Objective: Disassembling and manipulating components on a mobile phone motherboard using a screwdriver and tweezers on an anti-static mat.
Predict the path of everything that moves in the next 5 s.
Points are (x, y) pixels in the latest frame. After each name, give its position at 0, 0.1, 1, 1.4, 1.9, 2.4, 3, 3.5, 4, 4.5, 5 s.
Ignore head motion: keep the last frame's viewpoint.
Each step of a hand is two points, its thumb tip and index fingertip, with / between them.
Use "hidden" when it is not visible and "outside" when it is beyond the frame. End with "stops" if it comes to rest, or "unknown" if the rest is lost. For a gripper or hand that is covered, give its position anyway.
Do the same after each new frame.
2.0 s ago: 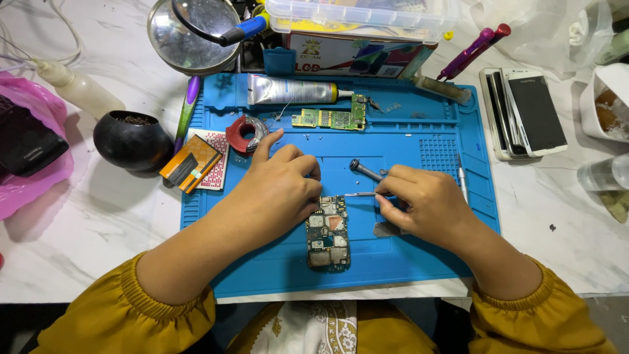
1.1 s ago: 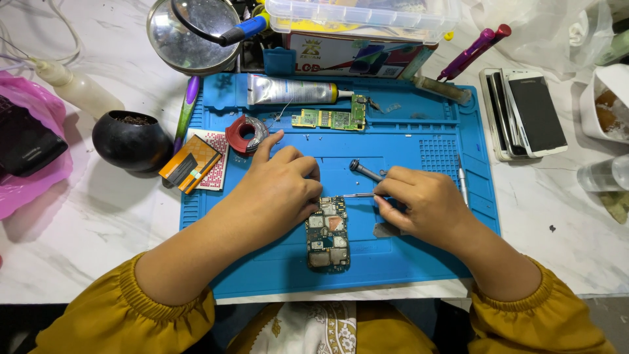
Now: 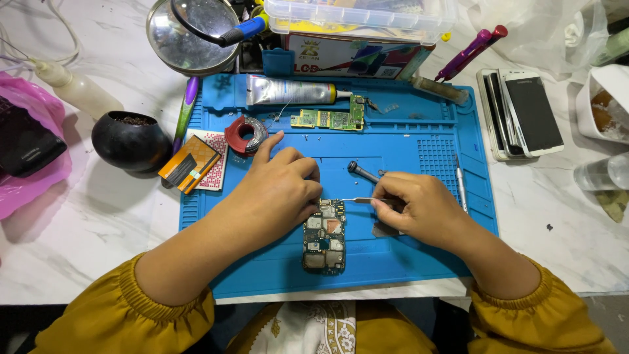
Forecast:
phone motherboard with metal shields: (324, 236) (324, 236) (324, 236) (324, 237) (314, 243) (306, 244) stops
curved metal tweezers: (371, 201) (371, 202) (371, 197) (371, 196) (369, 201) (367, 211) stops
right hand: (377, 203)/(379, 208) (376, 203)/(379, 209) (375, 199)/(378, 200) (374, 196)/(378, 200) (372, 202)/(378, 204) (366, 213)/(381, 215) (369, 212)/(383, 214) (369, 209)/(381, 212) stops

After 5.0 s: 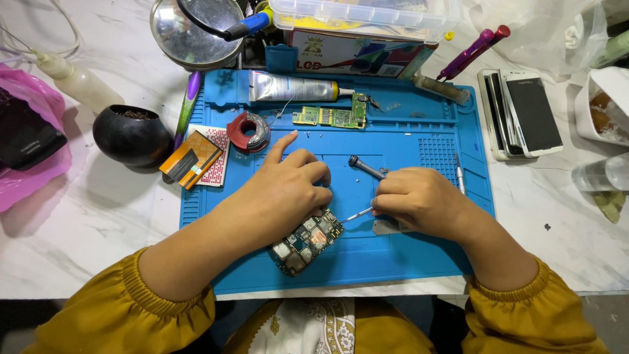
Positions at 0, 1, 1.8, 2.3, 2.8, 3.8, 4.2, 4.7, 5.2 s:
phone motherboard with metal shields: (306, 242) (306, 241) (306, 242) (325, 221) (366, 224) (376, 207) (379, 206) (383, 216) (386, 219)
curved metal tweezers: (371, 209) (371, 211) (394, 182) (379, 201) (395, 209) (442, 234) stops
left hand: (323, 208)/(316, 209) (322, 209)/(314, 209) (322, 217)/(317, 210) (335, 207)/(337, 190) (377, 256)/(384, 228) (370, 227)/(367, 218) (372, 232)/(371, 227) (378, 248)/(373, 243) (381, 248)/(376, 247)
right hand: (372, 205)/(384, 210) (368, 222)/(384, 211) (375, 185)/(384, 171) (375, 188)/(375, 184) (382, 217)/(378, 212) (385, 198)/(384, 195) (387, 197)/(387, 191) (390, 201)/(391, 196) (393, 200)/(393, 199)

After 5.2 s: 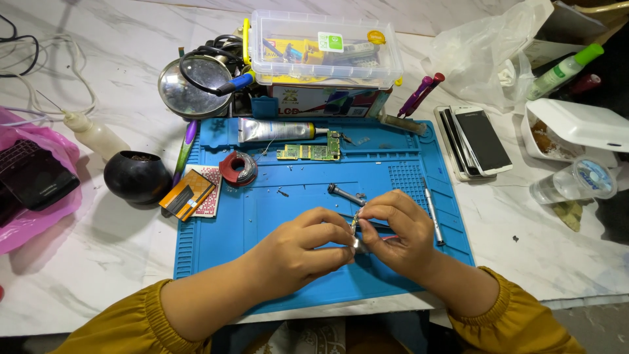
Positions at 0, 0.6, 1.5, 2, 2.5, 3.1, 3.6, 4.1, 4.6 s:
phone motherboard with metal shields: (355, 234) (353, 227) (359, 235) (357, 236) (310, 196) (311, 204) (314, 207) (314, 205) (321, 207)
curved metal tweezers: (380, 229) (380, 229) (380, 229) (380, 229) (380, 229) (354, 217) (367, 189) (364, 205) (373, 205)
left hand: (350, 258)/(347, 258) (349, 253)/(345, 253) (355, 262)/(348, 263) (351, 258)/(346, 259) (309, 188)/(300, 179) (306, 188)/(296, 181) (314, 197)/(303, 192) (316, 199)/(310, 186) (317, 201)/(314, 190)
right hand: (362, 218)/(362, 218) (362, 214)/(360, 211) (370, 226)/(371, 227) (364, 232)/(368, 233) (365, 195)/(363, 195) (357, 223)/(363, 217) (370, 194)/(367, 183) (355, 208)/(346, 201) (357, 208)/(346, 205)

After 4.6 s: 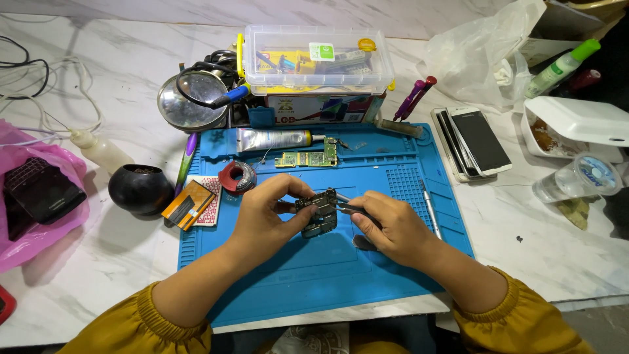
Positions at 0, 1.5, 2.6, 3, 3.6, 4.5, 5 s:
phone motherboard with metal shields: (318, 213) (321, 221) (320, 224) (321, 223) (327, 216) (325, 212) (312, 224)
curved metal tweezers: (359, 210) (350, 338) (348, 285) (358, 275) (418, 299) (370, 245) (380, 243)
left hand: (315, 208)/(310, 197) (321, 216)/(315, 206) (320, 209)/(317, 195) (327, 220)/(329, 190) (332, 240)/(333, 192) (309, 211)/(325, 177) (289, 200)/(337, 189)
right hand: (354, 213)/(344, 210) (345, 283)/(335, 259) (348, 253)/(335, 235) (353, 241)/(345, 227) (382, 244)/(401, 217) (371, 222)/(358, 208) (361, 227)/(347, 213)

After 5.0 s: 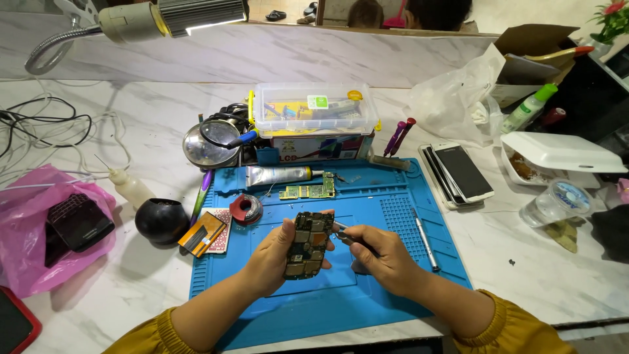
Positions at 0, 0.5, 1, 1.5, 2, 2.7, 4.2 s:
left hand: (288, 222)/(331, 215) (300, 240)/(338, 228) (302, 246)/(333, 225) (302, 238)/(333, 231) (302, 239)/(334, 236) (292, 229)/(330, 235) (302, 241)/(334, 241)
right hand: (354, 248)/(341, 236) (354, 253)/(339, 248) (356, 255)/(338, 253) (351, 251)/(340, 252) (353, 249)/(347, 255) (359, 247)/(353, 249) (354, 253)/(346, 256)

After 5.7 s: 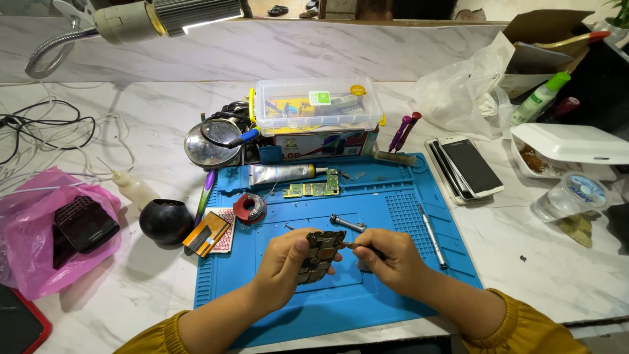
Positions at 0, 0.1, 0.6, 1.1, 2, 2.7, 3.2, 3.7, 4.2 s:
curved metal tweezers: (362, 248) (361, 247) (363, 247) (367, 243) (363, 245) (358, 247) (362, 241) (368, 232) (363, 236)
left hand: (305, 240)/(337, 243) (306, 242)/(339, 246) (307, 243)/(341, 247) (307, 233)/(340, 245) (305, 235)/(336, 237) (307, 240)/(337, 243) (317, 246)/(338, 254) (318, 233)/(340, 250) (310, 229)/(334, 240)
right hand: (360, 250)/(355, 254) (360, 249)/(354, 253) (360, 250)/(355, 253) (367, 246)/(364, 249) (362, 249)/(353, 252) (359, 248)/(355, 258) (362, 245)/(362, 248) (367, 234)/(372, 233) (363, 242)/(361, 240)

